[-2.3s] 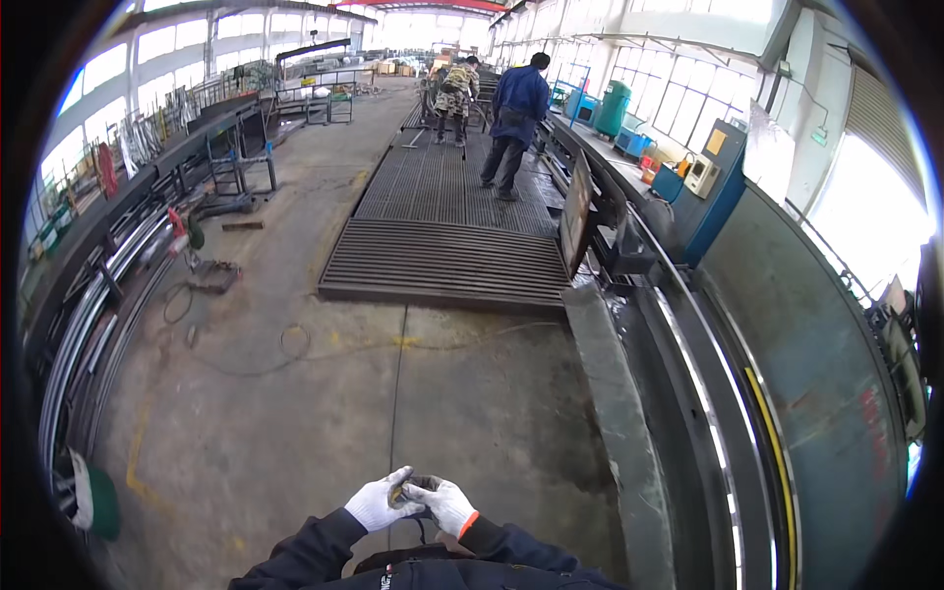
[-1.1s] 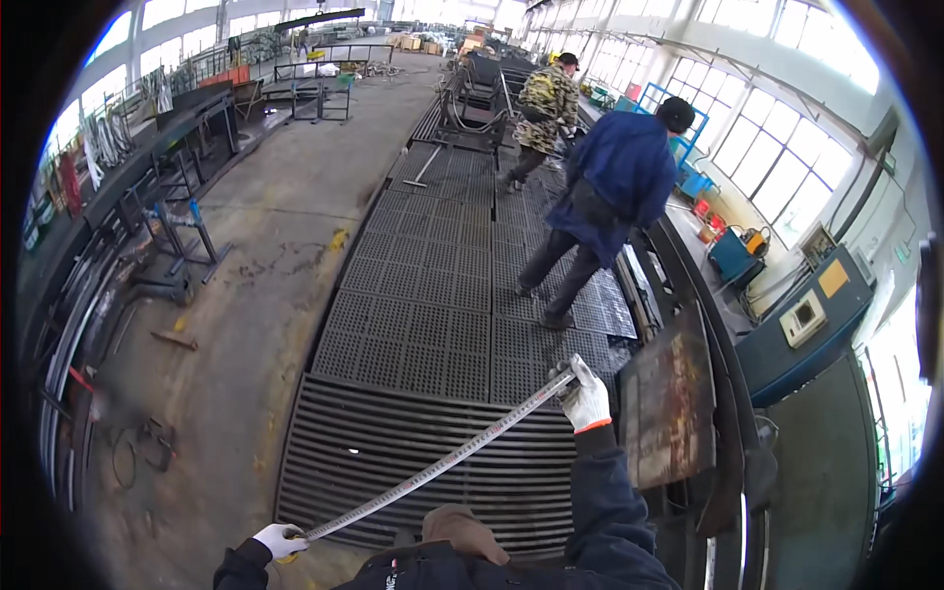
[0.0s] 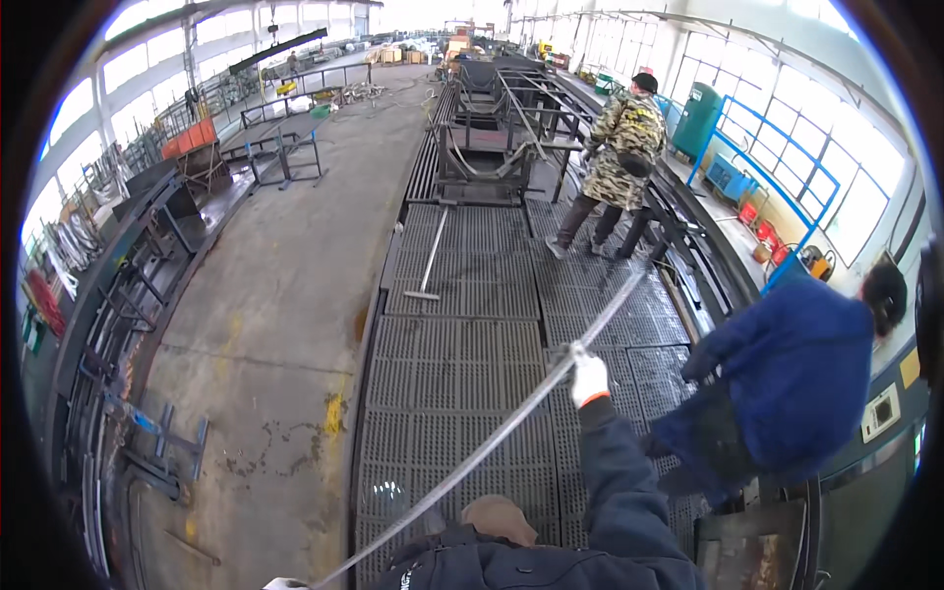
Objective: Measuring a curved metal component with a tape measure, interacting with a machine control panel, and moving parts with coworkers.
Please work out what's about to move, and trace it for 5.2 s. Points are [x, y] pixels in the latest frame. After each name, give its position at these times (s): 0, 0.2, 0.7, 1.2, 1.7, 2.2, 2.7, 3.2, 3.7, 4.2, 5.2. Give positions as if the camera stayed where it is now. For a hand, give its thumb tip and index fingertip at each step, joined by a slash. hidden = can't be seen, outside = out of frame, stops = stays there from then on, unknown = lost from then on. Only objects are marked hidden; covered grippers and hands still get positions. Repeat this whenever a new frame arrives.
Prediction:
yellow tape measure: [305, 586] [290, 485] [368, 304] [335, 231] [342, 151] [328, 117] [337, 83] [371, 69] [396, 57] [406, 50] [424, 47]
left hand: outside [291, 515]/[291, 519] [362, 337]/[364, 347] [340, 224]/[342, 230] [340, 168]/[342, 172] [321, 141]/[319, 144] [337, 90]/[336, 93] [369, 79]/[368, 80] [390, 62]/[389, 63] [402, 58]/[401, 59] [424, 50]/[425, 50]
right hand: [578, 344]/[565, 349] [549, 265]/[538, 271] [431, 205]/[423, 214] [455, 189]/[453, 197] [393, 131]/[388, 136] [413, 103]/[409, 108] [460, 104]/[460, 106] [458, 87]/[461, 90] [446, 80]/[446, 81] [448, 82]/[450, 83] [441, 79]/[444, 79]

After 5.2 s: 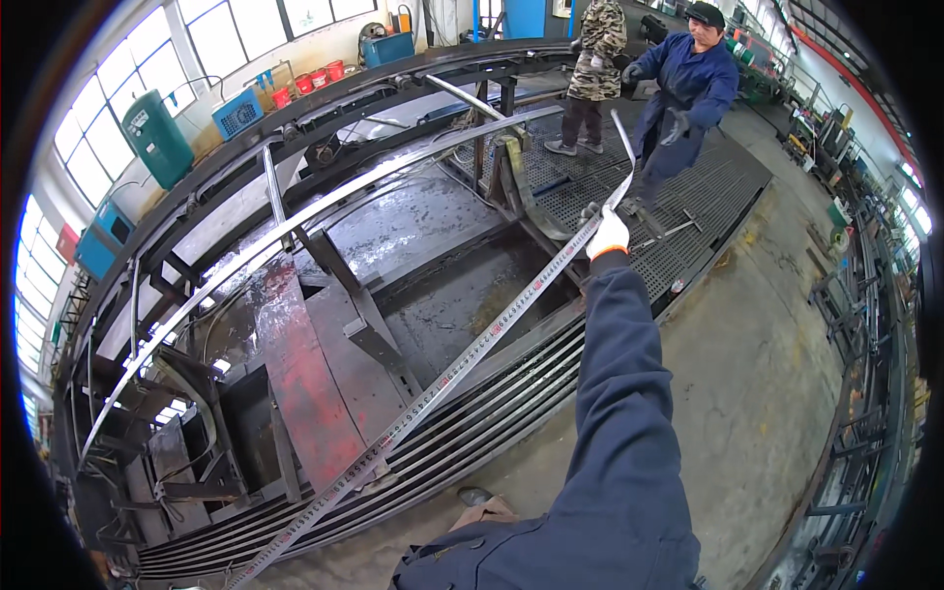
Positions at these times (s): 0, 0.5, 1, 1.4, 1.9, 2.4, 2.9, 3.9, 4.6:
yellow tape measure: [245, 580] outside outside outside outside hidden hidden hidden hidden
right hand: [607, 205]/[592, 204] [552, 206]/[550, 202] [443, 231]/[448, 219] [323, 374]/[331, 358] [221, 433]/[228, 424] [166, 472]/[172, 468] [132, 515]/[132, 512] [92, 512]/[92, 511] [87, 500]/[87, 498]

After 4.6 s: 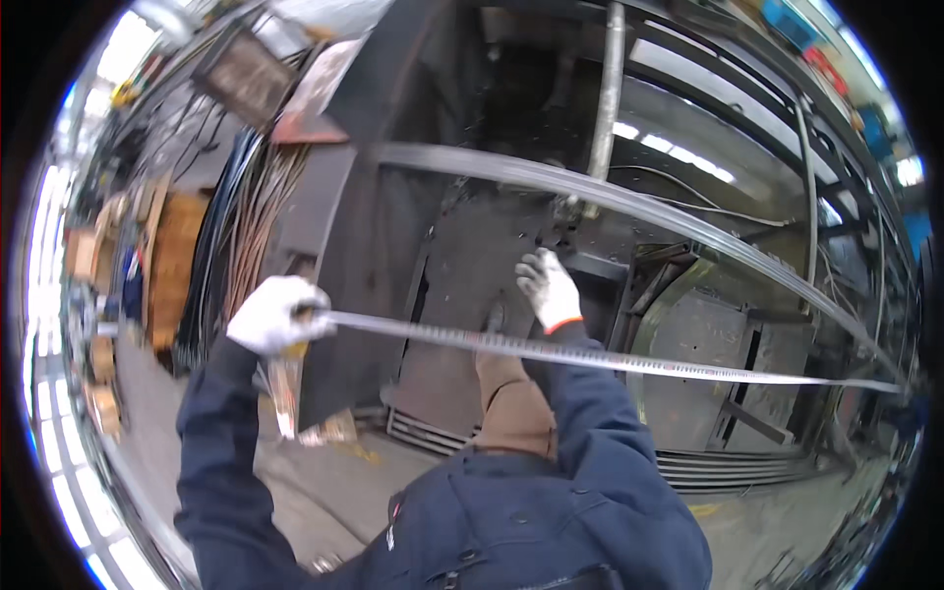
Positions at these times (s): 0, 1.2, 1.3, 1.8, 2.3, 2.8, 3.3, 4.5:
yellow tape measure: [291, 339] [343, 171] [355, 174] [392, 175] [413, 194] [404, 199] [406, 204] [405, 191]
left hand: [332, 332]/[324, 311] [377, 154]/[374, 153] [386, 157]/[384, 155] [429, 159]/[425, 159] [453, 186]/[441, 191] [439, 189]/[429, 196] [441, 195]/[440, 201] [440, 193]/[436, 198]
right hand: [541, 270]/[531, 260] [506, 166]/[495, 178] [514, 171]/[504, 182] [585, 210]/[577, 209] [533, 215]/[535, 206] [551, 221]/[545, 210] [560, 212]/[547, 203] [546, 215]/[538, 212]

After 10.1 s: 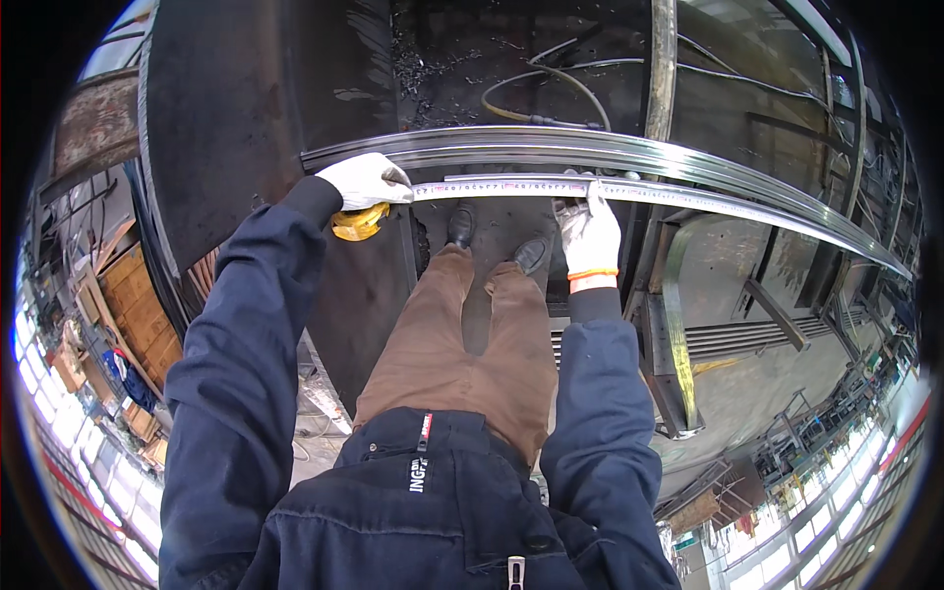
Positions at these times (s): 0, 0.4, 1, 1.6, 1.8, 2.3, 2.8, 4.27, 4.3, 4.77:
yellow tape measure: [358, 221] [363, 221] [363, 218] [361, 219] [362, 218] [365, 222] [364, 224] [473, 482] [485, 490] [625, 554]
left hand: [411, 197]/[406, 197] [413, 196]/[408, 193] [413, 192]/[407, 189] [407, 188]/[405, 185] [407, 188]/[405, 184] [407, 191]/[405, 185] [407, 194]/[402, 189] [445, 371]/[435, 364] [468, 381]/[457, 373] [658, 537]/[647, 529]
right hand: [599, 185]/[590, 176] [601, 184]/[592, 174] [599, 180]/[592, 172] [596, 176]/[590, 170] [597, 175]/[590, 169] [596, 178]/[585, 176] [572, 189]/[573, 174] [757, 393]/[762, 380] [757, 400]/[761, 388] [731, 516]/[739, 507]

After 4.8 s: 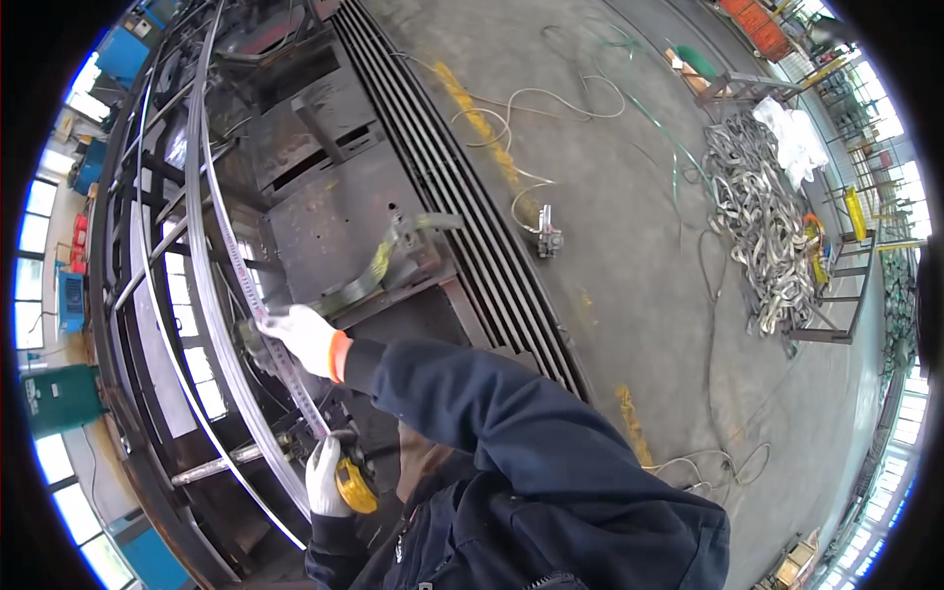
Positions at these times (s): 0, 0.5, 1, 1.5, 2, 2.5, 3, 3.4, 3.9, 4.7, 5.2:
yellow tape measure: [354, 484] [385, 210] [382, 34] outside outside outside outside outside outside outside outside
left hand: [330, 439]/[348, 438] [371, 196]/[388, 199] [385, 90]/[394, 96] [407, 27]/[413, 29] [389, 1]/[393, 7] outside outside outside outside outside outside
right hand: [265, 325]/[258, 324] [339, 153]/[327, 160] outside outside outside outside outside outside outside outside outside

